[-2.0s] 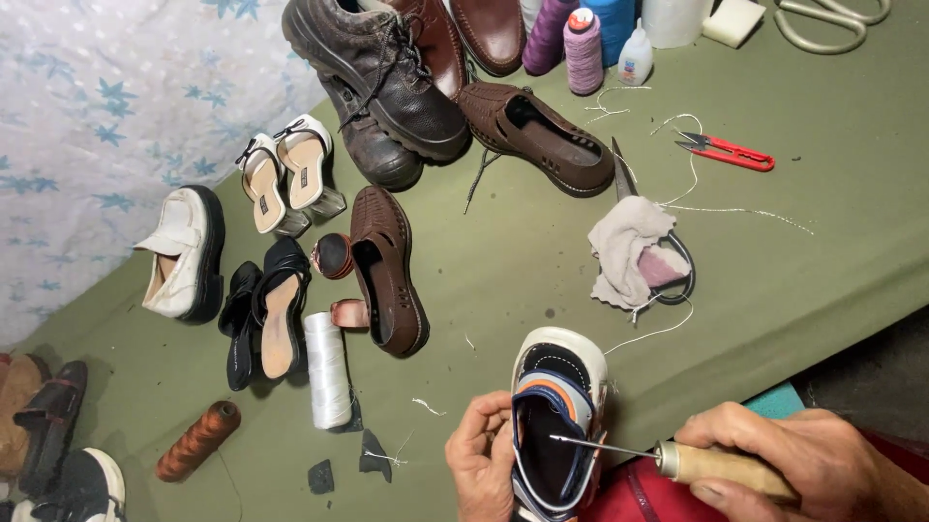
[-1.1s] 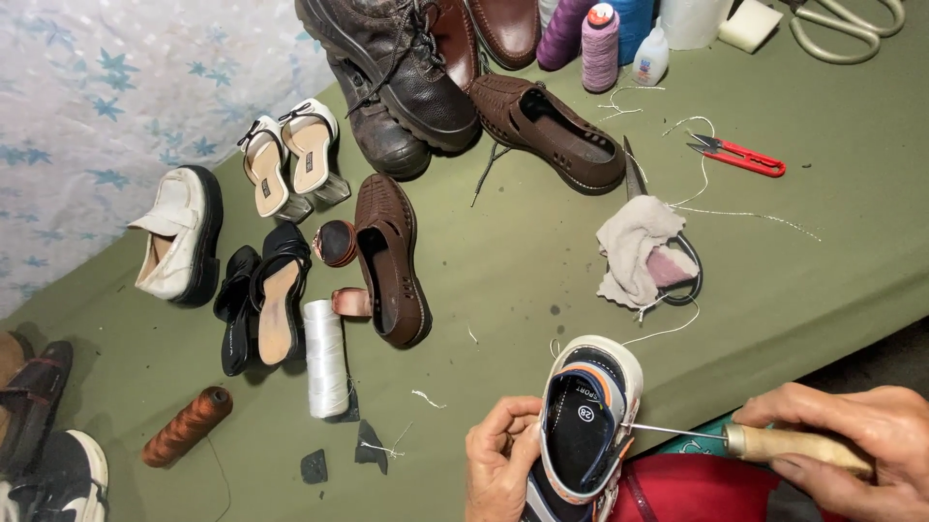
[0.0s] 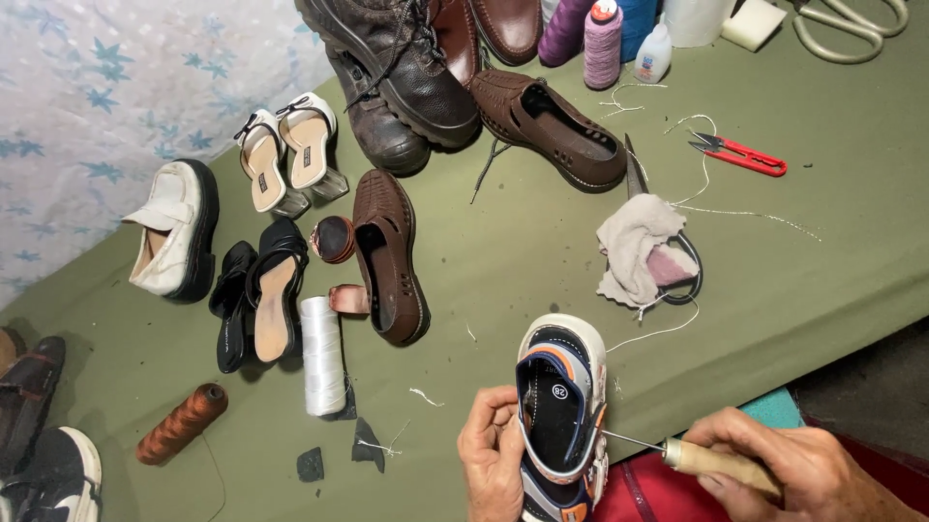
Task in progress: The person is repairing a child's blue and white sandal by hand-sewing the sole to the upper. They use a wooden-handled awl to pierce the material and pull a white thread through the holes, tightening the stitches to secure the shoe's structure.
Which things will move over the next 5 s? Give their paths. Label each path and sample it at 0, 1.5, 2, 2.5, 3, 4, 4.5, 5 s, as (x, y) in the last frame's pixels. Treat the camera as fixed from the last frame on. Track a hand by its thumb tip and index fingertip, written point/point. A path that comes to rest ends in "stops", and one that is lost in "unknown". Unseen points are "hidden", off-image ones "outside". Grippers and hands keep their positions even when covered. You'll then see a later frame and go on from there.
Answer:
child's blue and white sandal: (562, 421) (594, 437) (592, 435) (577, 397) (592, 402) (588, 416) stops
wooden-handled awl: (704, 461) (669, 425) (657, 430) (654, 397) (669, 404) (654, 410) (648, 405) (643, 405)
left hand: (520, 411)/(529, 400) (549, 429)/(561, 422) (549, 430)/(561, 430) (533, 384)/(547, 385) (547, 391)/(558, 391) (540, 410)/(555, 408) stops
right hand: (704, 470)/(691, 448) (675, 432)/(694, 431) (666, 434)/(684, 428) (672, 402)/(678, 389) (685, 408)/(706, 406) (664, 417)/(676, 410) (659, 417)/(674, 408) (652, 415)/(660, 410)

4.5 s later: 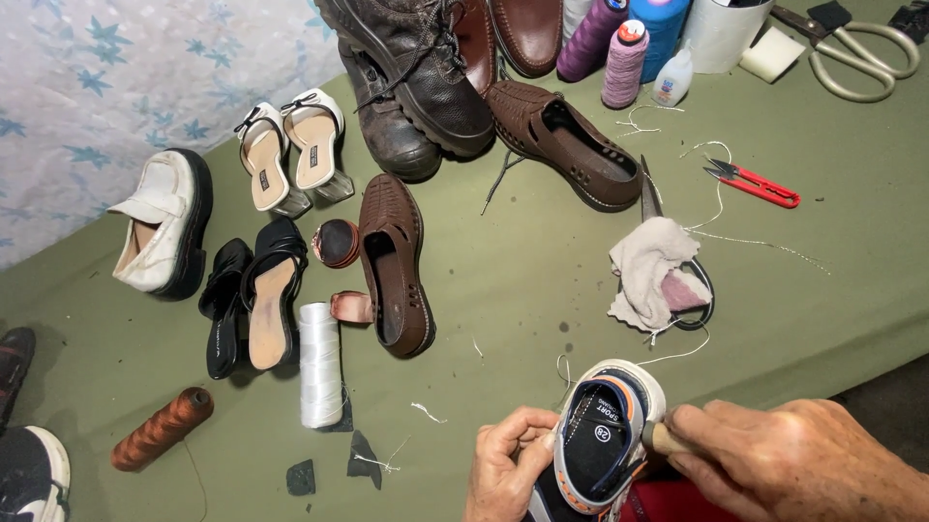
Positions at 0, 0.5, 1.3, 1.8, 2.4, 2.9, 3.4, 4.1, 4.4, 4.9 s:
child's blue and white sandal: (602, 442) (599, 445) (592, 444) (601, 455) (636, 482) (647, 473) (643, 466) (657, 471) stops
wooden-handled awl: (669, 438) (665, 438) (669, 439) (687, 460) (709, 485) (724, 502) (714, 489) (713, 460) stops
left hand: (555, 436)/(567, 432) (551, 438)/(563, 433) (543, 429)/(552, 420) (542, 445)/(541, 435) (570, 479)/(584, 459) (576, 478)/(601, 453) (589, 477)/(604, 452) (611, 485)/(611, 461) (588, 486)/(599, 459) (622, 513)/(606, 454)
right hand: (681, 451)/(697, 442) (674, 448)/(682, 444) (671, 456)/(676, 448) (680, 474)/(659, 431) (684, 486)/(664, 456) (700, 485)/(678, 478) (699, 486)/(678, 456) (711, 478)/(671, 447) (714, 482)/(681, 429) (724, 483)/(685, 447)

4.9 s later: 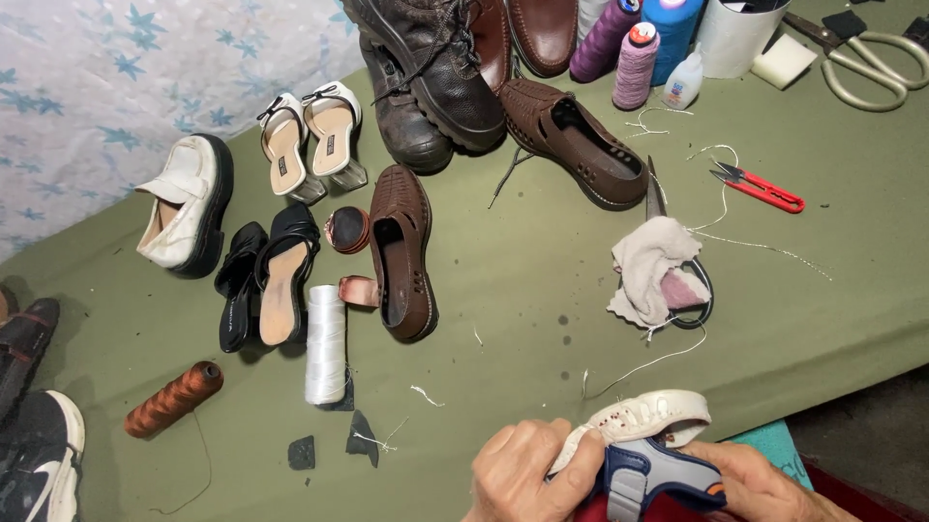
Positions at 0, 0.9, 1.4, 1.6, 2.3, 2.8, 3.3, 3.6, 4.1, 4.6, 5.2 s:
child's blue and white sandal: (637, 455) (629, 439) (623, 433) (623, 428) (613, 428) (528, 404) (555, 422) (563, 436) stops
wooden-handled awl: (700, 461) (699, 465) (700, 467) (699, 463) (709, 415) (742, 409) (654, 470) (634, 466) (618, 453) (601, 445) (584, 437)
left hand: (602, 488)/(591, 436) (582, 462)/(594, 422) (564, 442)/(587, 418) (562, 441)/(584, 416) (570, 419)/(573, 401) (514, 391)/(517, 376) (527, 411)/(531, 391) (536, 421)/(542, 407) stops
right hand: (714, 484)/(678, 448) (691, 468)/(664, 441) (675, 460)/(644, 444) (677, 459)/(673, 459) (713, 432)/(722, 424) (757, 436)/(750, 419) (683, 478)/(695, 489) (702, 469)/(650, 452) (667, 453)/(631, 432) (625, 452)/(613, 428) (635, 452)/(606, 427)

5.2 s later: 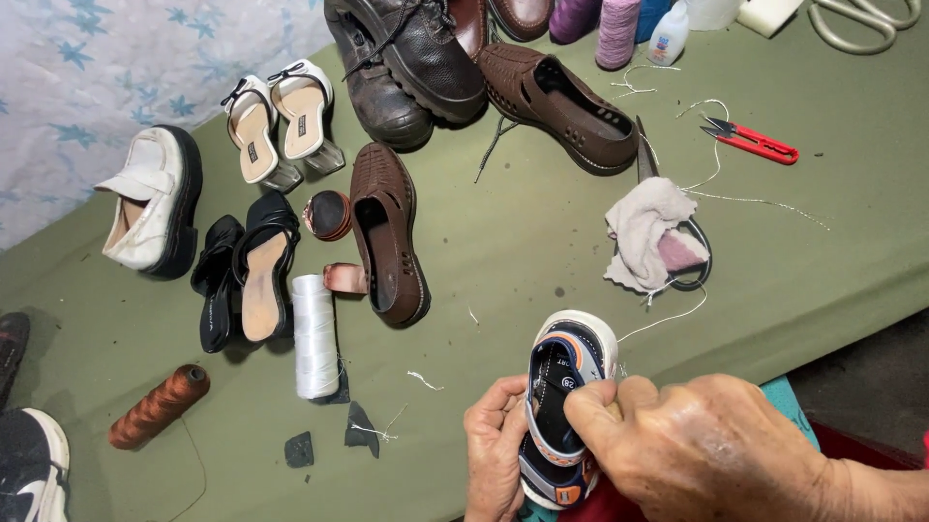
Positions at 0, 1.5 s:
child's blue and white sandal: (568, 409) (583, 423)
wooden-handled awl: (592, 406) (678, 405)
left hand: (539, 397)/(546, 385) (527, 446)/(548, 388)
right hand: (647, 417)/(615, 394) (667, 419)/(636, 390)

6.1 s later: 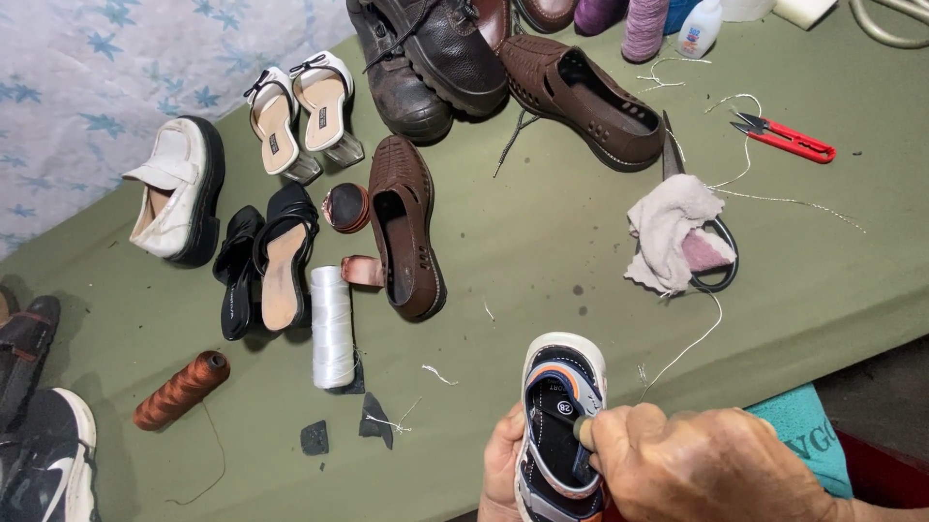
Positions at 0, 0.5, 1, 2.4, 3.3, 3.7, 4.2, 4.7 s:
child's blue and white sandal: hidden (578, 428) (598, 432) (609, 421) (614, 417) (611, 425) (607, 425) (623, 429)
wooden-handled awl: (588, 432) (657, 421) (689, 433) (691, 422) (696, 425) (694, 430) (702, 430) (728, 433)
right hand: (633, 429)/(645, 462) (661, 434)/(636, 420) (678, 443)/(649, 417) (684, 433)/(685, 399) (679, 426)/(683, 425) (685, 427)/(704, 438) (687, 432)/(681, 420) (712, 431)/(716, 423)

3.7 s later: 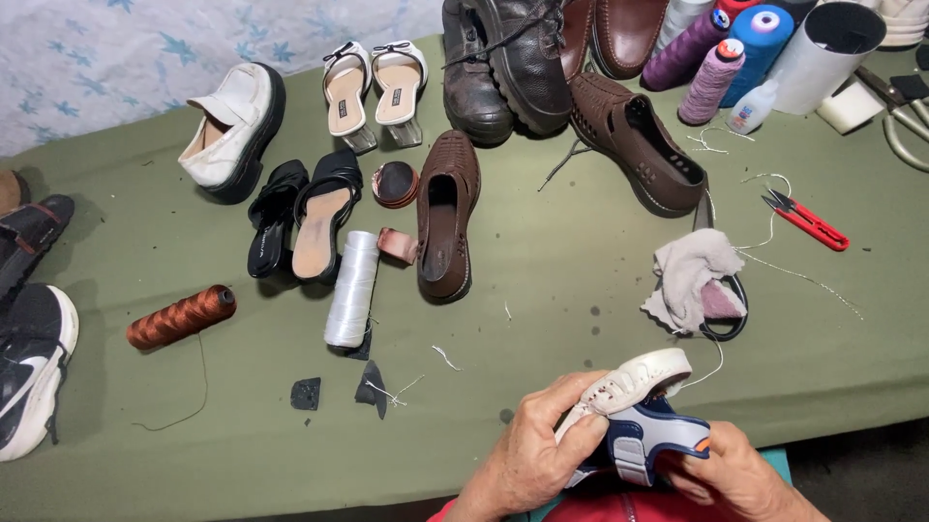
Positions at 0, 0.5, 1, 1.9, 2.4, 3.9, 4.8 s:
child's blue and white sandal: (634, 419) (634, 416) (650, 420) (651, 428) (637, 421) (644, 434) (626, 415)
wooden-handled awl: (682, 461) (689, 463) (711, 473) (699, 480) (691, 468) (727, 476) (700, 447)
left hand: (597, 418)/(622, 383) (595, 414)/(619, 378) (609, 426)/(624, 381) (610, 426)/(629, 389) (597, 415)/(623, 383) (608, 436)/(636, 398) (597, 417)/(606, 372)
right hand: (676, 456)/(689, 472) (675, 462)/(670, 452) (697, 468)/(701, 462) (691, 481)/(671, 483) (685, 472)/(681, 437) (726, 488)/(706, 470) (704, 457)/(714, 453)

